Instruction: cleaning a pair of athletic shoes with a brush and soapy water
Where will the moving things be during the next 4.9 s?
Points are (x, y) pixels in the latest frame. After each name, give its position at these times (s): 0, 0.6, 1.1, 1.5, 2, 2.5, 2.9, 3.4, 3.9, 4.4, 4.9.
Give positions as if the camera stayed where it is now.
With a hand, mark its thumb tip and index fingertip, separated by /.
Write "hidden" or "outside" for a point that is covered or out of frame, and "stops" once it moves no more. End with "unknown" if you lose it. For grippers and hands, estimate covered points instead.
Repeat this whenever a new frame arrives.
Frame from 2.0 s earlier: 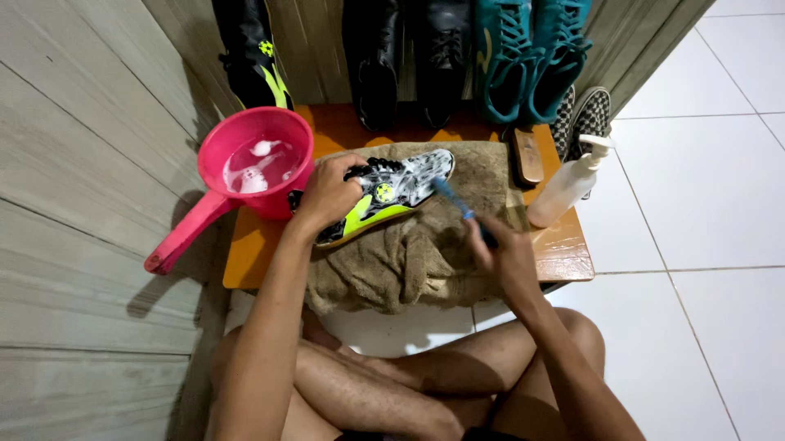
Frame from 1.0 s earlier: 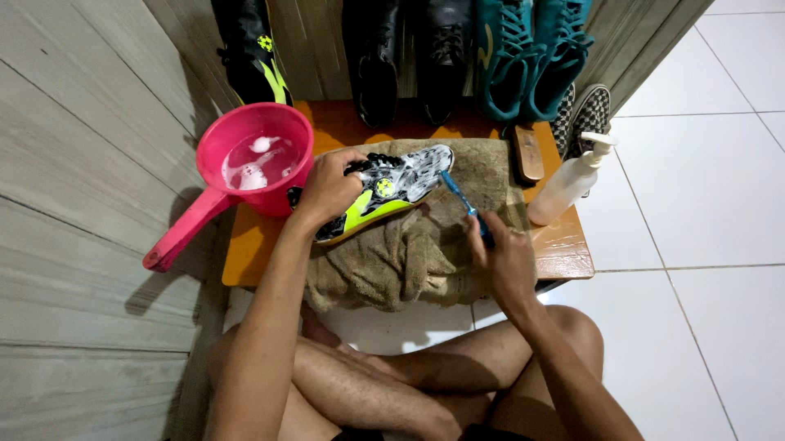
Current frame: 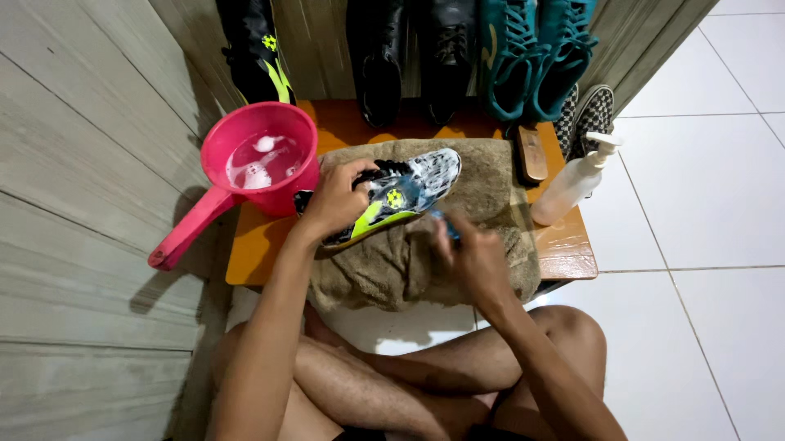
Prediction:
black and neon-yellow soapy shoe: (385, 196) (388, 198) (388, 199) (393, 200) (413, 179) (440, 186) (436, 183) (418, 177) (413, 177) (412, 177) (409, 171)
blue toothbrush: (434, 211) (483, 195) (479, 199) (482, 204) (507, 209) (467, 238) (462, 234) (470, 216) (404, 225) (400, 228) (431, 213)
left hand: (366, 185)/(381, 168) (411, 187)/(392, 203) (402, 174)/(388, 181) (403, 190)/(395, 175) (411, 182)/(427, 167) (421, 195)/(447, 189) (403, 222)/(413, 189) (396, 236)/(350, 175) (377, 242)/(347, 196) (375, 243)/(349, 198) (374, 228)/(345, 192)
right hand: (429, 236)/(430, 231) (484, 210)/(482, 208) (475, 212)/(475, 212) (487, 217)/(484, 215) (512, 222)/(508, 222) (474, 250)/(469, 246) (471, 249)/(466, 245) (466, 236)/(464, 231) (413, 231)/(414, 230) (402, 238)/(408, 232) (433, 233)/(434, 226)

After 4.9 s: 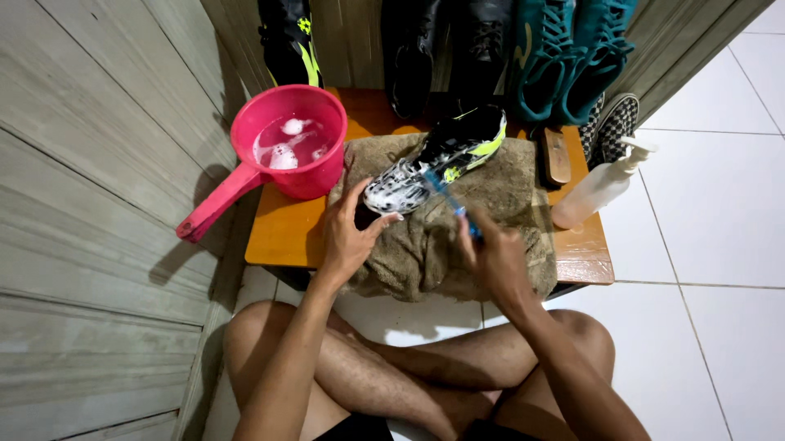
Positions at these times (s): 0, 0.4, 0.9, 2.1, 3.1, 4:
blue toothbrush: (455, 206) (438, 218) (448, 209) (471, 172) (463, 180) (477, 171)
left hand: (396, 217)/(370, 179) (395, 210)/(369, 177) (391, 203)/(366, 177) (390, 198)/(366, 175) (385, 189)/(363, 173) (388, 191)/(364, 174)
right hand: (456, 226)/(457, 220) (445, 238)/(444, 232) (459, 222)/(456, 217) (469, 197)/(469, 185) (463, 199)/(464, 190) (469, 193)/(469, 184)

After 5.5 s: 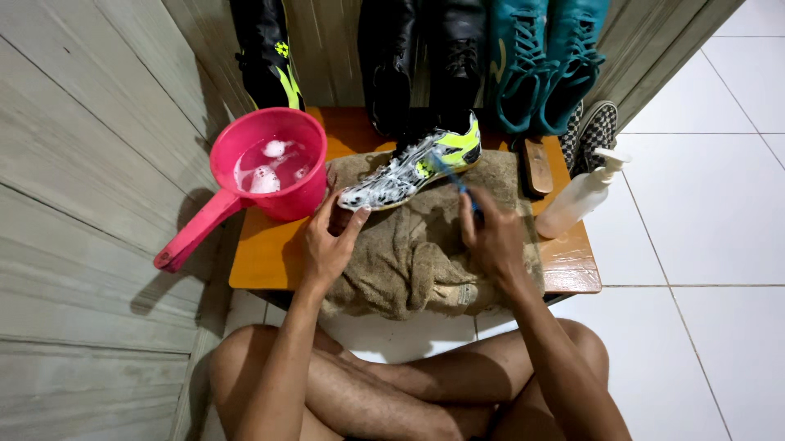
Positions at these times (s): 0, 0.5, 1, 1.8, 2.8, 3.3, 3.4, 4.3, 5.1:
blue toothbrush: (459, 184) (445, 192) (460, 183) (444, 199) (427, 197) (459, 185) (450, 188) (444, 171) (461, 190)
left hand: (369, 210)/(348, 193) (368, 207)/(347, 192) (362, 206)/(342, 192) (358, 196)/(348, 190) (355, 197)/(338, 184) (358, 198)/(346, 191) (355, 198)/(344, 190) (371, 214)/(351, 194) (369, 217)/(347, 196)
right hand: (453, 206)/(453, 199) (446, 212)/(446, 204) (465, 194)/(462, 187) (444, 220)/(445, 219) (422, 224)/(425, 219) (449, 208)/(454, 206) (454, 202)/(456, 201) (445, 186)/(449, 183) (464, 208)/(463, 208)

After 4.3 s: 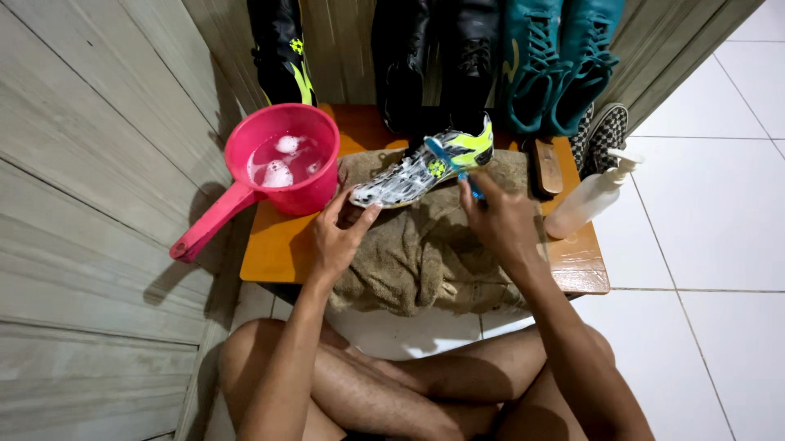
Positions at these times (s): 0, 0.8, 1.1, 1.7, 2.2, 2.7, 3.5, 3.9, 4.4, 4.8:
black and neon-yellow soapy shoe: (426, 165) (427, 168) (433, 181) (421, 182) (421, 182) (421, 182) (428, 170) (420, 177) (413, 175) (416, 182)
blue toothbrush: (456, 169) (473, 189) (452, 173) (309, 144) (300, 138) (442, 134) (481, 181) (502, 195) (484, 189) (463, 193)
left hand: (383, 210)/(363, 190) (381, 213)/(359, 193) (383, 249)/(355, 208) (348, 237)/(346, 238) (360, 245)/(347, 226) (394, 245)/(347, 186) (407, 223)/(375, 193) (380, 197)/(363, 204) (371, 201)/(358, 208) (368, 212)/(345, 203)
right hand: (457, 184)/(462, 181) (476, 206)/(474, 206) (462, 191)/(461, 182) (313, 133)/(328, 139) (305, 148)/(320, 142) (444, 159)/(447, 150) (481, 199)/(480, 188) (502, 214)/(493, 205) (477, 215)/(471, 207) (460, 209)/(458, 202)

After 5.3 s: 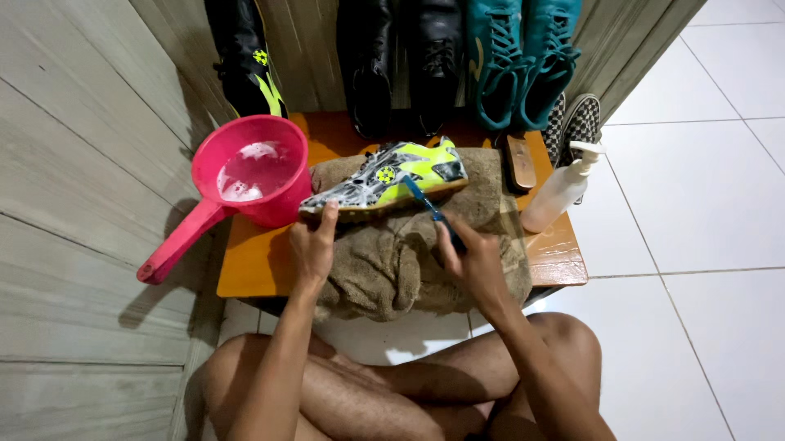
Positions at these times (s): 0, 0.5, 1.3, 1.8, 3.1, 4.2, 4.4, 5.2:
black and neon-yellow soapy shoe: (386, 179) (383, 176) (388, 184) (389, 188) (390, 194) (403, 205) stops
blue toothbrush: (433, 211) (432, 211) (480, 199) (462, 197) (384, 229) (353, 229) (356, 230) (379, 248)
left hand: (342, 203)/(334, 213) (334, 194)/(337, 224) (336, 216)/(333, 234) (346, 221)/(325, 214) (327, 210)/(327, 226) (313, 221)/(325, 204) stops
right hand: (443, 226)/(439, 219) (442, 228)/(435, 224) (478, 215)/(475, 212) (453, 216)/(447, 213) (385, 252)/(388, 246) (358, 248)/(364, 248) (357, 258)/(363, 254) (390, 269)/(391, 263)

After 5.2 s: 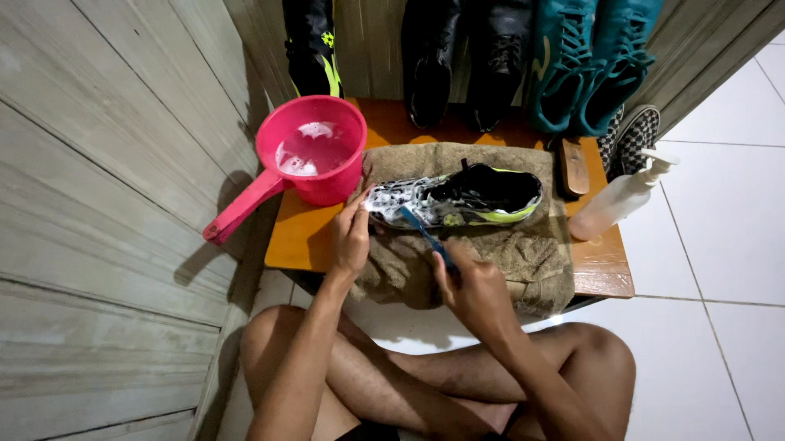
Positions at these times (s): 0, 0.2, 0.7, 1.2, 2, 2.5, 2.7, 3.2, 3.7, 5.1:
blue toothbrush: (428, 236) (445, 242) (422, 241) (454, 237) (464, 234) (435, 221) (433, 216) (462, 196) (568, 207) (542, 271)
left hand: (361, 205)/(373, 184) (359, 204)/(369, 184) (363, 206)/(379, 174) (362, 207)/(379, 178) (389, 246)/(375, 229) (391, 278)/(385, 250) (391, 273)/(384, 249) (376, 236)/(360, 218) (384, 203)/(378, 202) (371, 225)/(363, 216)
right hand: (437, 258)/(438, 253) (455, 261)/(456, 251) (440, 264)/(432, 247) (460, 259)/(456, 245) (471, 259)/(469, 246) (443, 245)/(444, 234) (439, 237)/(439, 225) (479, 217)/(477, 215) (567, 220)/(568, 226) (464, 196)/(485, 223)

